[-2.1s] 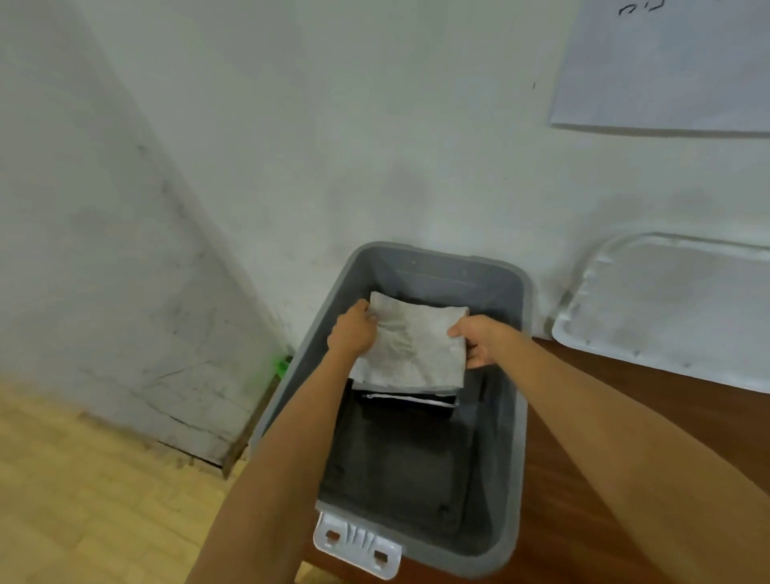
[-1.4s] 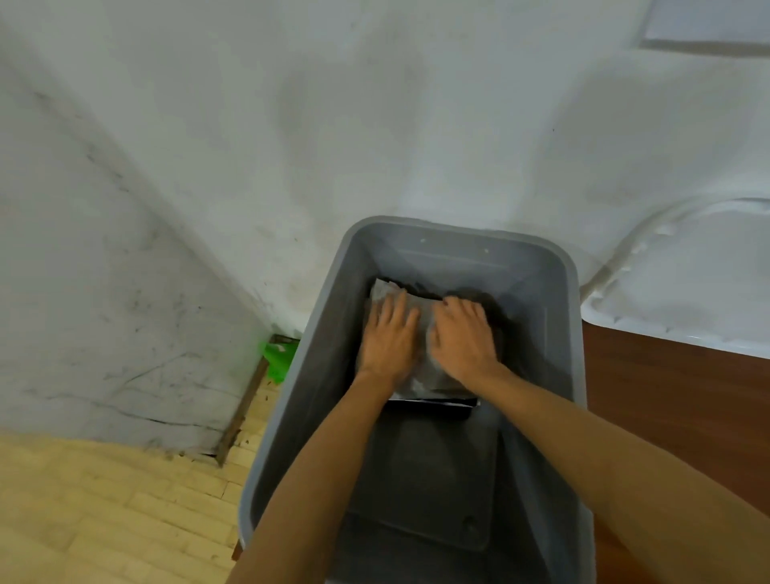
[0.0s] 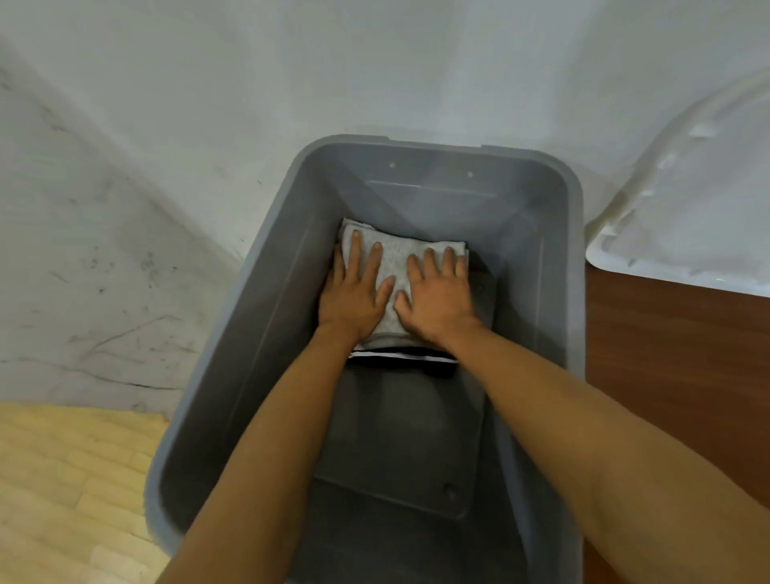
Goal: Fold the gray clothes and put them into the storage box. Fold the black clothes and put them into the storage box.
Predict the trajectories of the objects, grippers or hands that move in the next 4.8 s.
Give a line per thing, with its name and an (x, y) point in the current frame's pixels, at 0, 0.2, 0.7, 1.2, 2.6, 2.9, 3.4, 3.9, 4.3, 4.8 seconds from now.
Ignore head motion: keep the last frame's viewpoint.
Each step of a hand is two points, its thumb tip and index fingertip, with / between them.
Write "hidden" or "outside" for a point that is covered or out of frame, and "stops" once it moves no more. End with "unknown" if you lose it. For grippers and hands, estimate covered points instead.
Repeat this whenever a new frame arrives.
left hand: (390, 280)/(372, 244) (397, 284)/(383, 252) (556, 326)/(543, 298) (724, 402)/(699, 358) outside outside outside outside outside outside
right hand: (400, 292)/(417, 258) (409, 300)/(416, 257) (584, 355)/(575, 280) (757, 414)/outside outside outside outside outside outside outside

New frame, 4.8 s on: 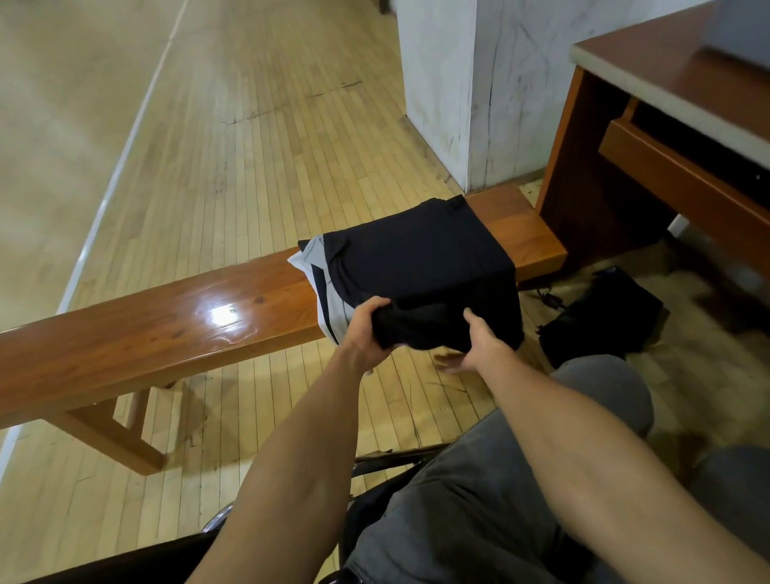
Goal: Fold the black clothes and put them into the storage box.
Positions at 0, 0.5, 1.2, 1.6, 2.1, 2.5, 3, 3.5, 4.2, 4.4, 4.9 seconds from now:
black sleeveless shirt: (419, 271) (412, 264) (440, 121) (586, 64) outside outside outside outside outside outside outside
left hand: (397, 305)/(401, 311) (388, 269)/(392, 281) (382, 94)/(372, 93) (491, 21)/(484, 26) outside outside unknown
right hand: (459, 309)/(457, 333) (483, 244)/(475, 258) (544, 51)/(556, 58) outside outside unknown

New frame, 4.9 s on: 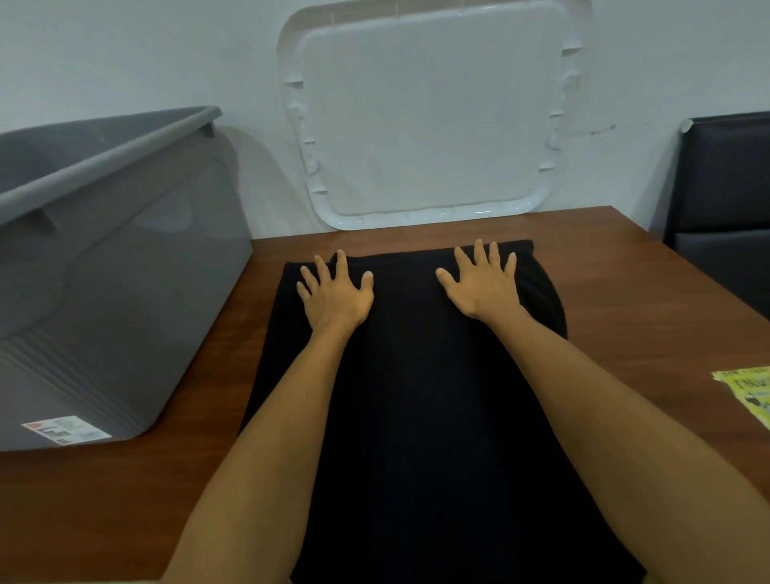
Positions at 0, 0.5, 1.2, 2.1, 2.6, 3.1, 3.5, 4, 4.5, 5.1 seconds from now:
black sleeveless shirt: (427, 421) (426, 412) (428, 415) (427, 428) (409, 403) (423, 408) (430, 414) (430, 446) (430, 446) (424, 478)
left hand: (368, 273)/(337, 253) (347, 275)/(317, 263) (363, 296)/(351, 291) (364, 413)/(320, 378) (523, 425)/(490, 374) (525, 425)/(493, 375) (561, 473)/(528, 407) (465, 539)/(439, 465) outside outside
right hand: (442, 269)/(461, 249) (441, 269)/(464, 249) (426, 281)/(450, 261) (552, 391)/(598, 372) (545, 390)/(564, 384) (613, 434)/(652, 439) (639, 468)/(662, 462) (642, 511)/(659, 476) outside outside

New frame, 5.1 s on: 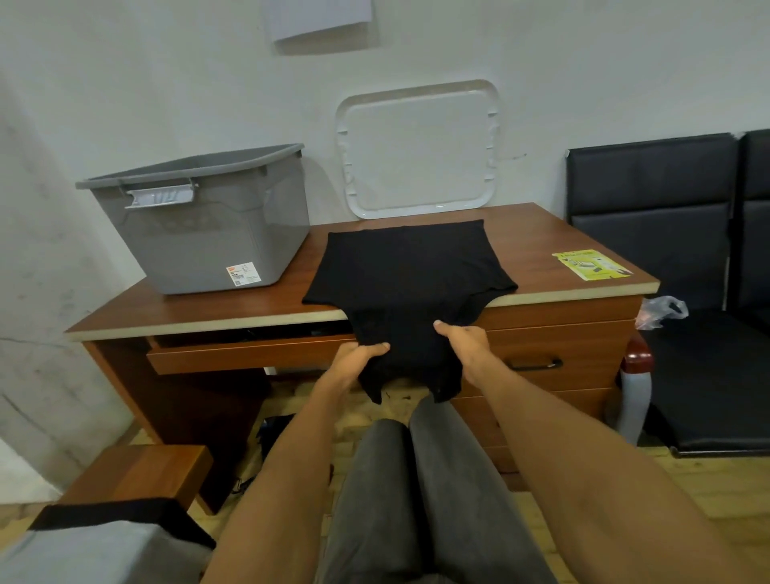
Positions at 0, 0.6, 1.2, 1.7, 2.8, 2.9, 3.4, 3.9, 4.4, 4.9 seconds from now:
black sleeveless shirt: (409, 293) (404, 258) (403, 253) stops
left hand: (390, 346)/(383, 351) (367, 247)/(359, 255) (369, 229)/(356, 238) (377, 247)/(370, 249) (371, 235)/(372, 232) (369, 232)/(371, 231) (372, 235)/(369, 227) (392, 253)/(387, 243) (369, 276)/(346, 263) (338, 290)/(316, 290)
right hand: (433, 323)/(446, 333) (440, 243)/(459, 253) (433, 244)/(441, 248) (436, 256)/(440, 258) (433, 233)/(433, 237) (432, 228)/(432, 231) (439, 231)/(450, 225) (412, 251)/(421, 242) (446, 258)/(477, 251) (467, 276)/(489, 277)

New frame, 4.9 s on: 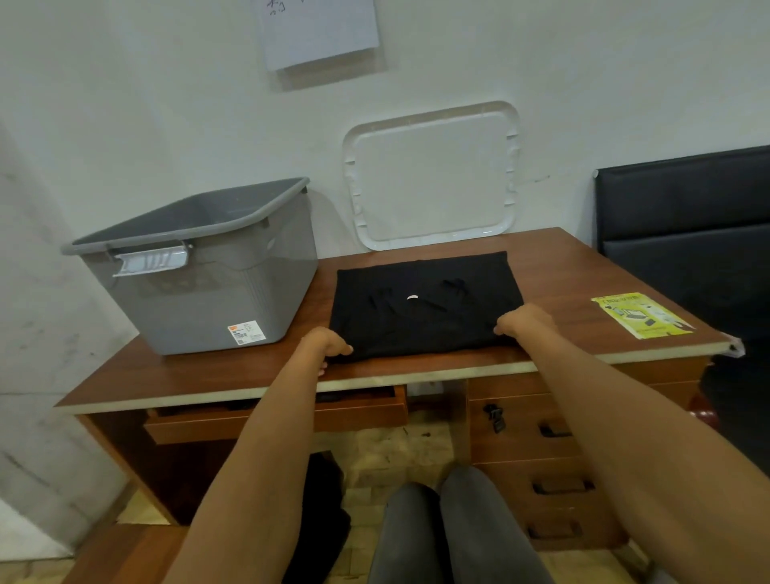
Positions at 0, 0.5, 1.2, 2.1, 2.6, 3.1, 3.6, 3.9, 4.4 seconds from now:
black sleeveless shirt: (423, 306) (426, 312) (430, 319) (425, 294) (422, 289) (422, 293) (425, 291) (422, 294) (423, 305)
left hand: (351, 352)/(327, 349) (326, 348)/(327, 350) (334, 340)/(331, 320) (335, 263)/(335, 268) (339, 258)/(336, 263) (346, 273)/(340, 276) (382, 275)/(381, 272) (399, 282)/(391, 274) (399, 293)/(389, 284)
right hand: (498, 332)/(522, 333) (517, 321)/(524, 321) (537, 291)/(538, 295) (510, 253)/(508, 255) (503, 252)/(502, 257) (495, 258)/(499, 257) (460, 263)/(468, 261) (425, 277)/(437, 267) (429, 286)/(442, 275)

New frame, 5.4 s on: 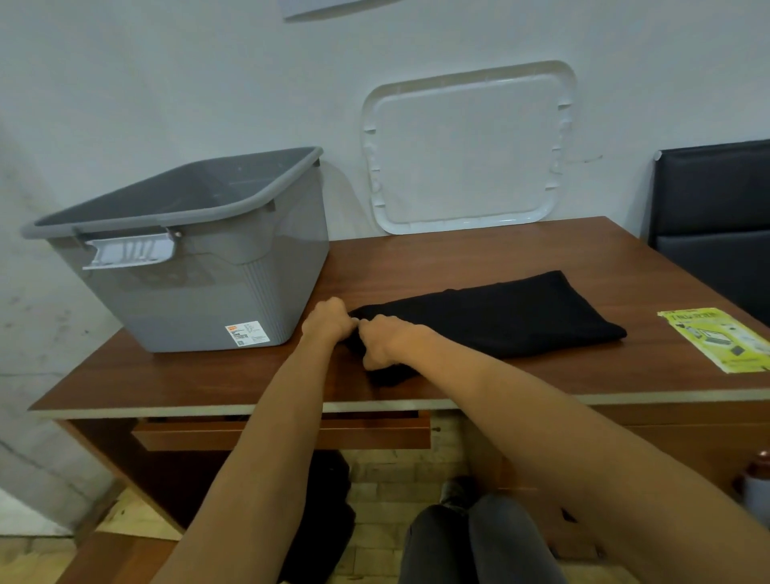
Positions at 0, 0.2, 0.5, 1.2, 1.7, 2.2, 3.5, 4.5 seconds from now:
black sleeveless shirt: (475, 320) (483, 317) (494, 327) (535, 313) (540, 316) (511, 318) (484, 322) (429, 238)
left hand: (356, 321)/(341, 325) (353, 306)/(348, 311) (384, 266)/(384, 266) (520, 244)/(525, 237) (549, 273)/(540, 247) (524, 290)/(516, 275) (449, 312)/(417, 303) (405, 215)/(390, 226)
right hand: (365, 362)/(367, 337) (387, 343)/(390, 334) (445, 320)/(437, 319) (577, 288)/(573, 289) (606, 304)/(603, 300) (537, 308)/(541, 292) (520, 310)/(544, 311) (445, 213)/(448, 222)

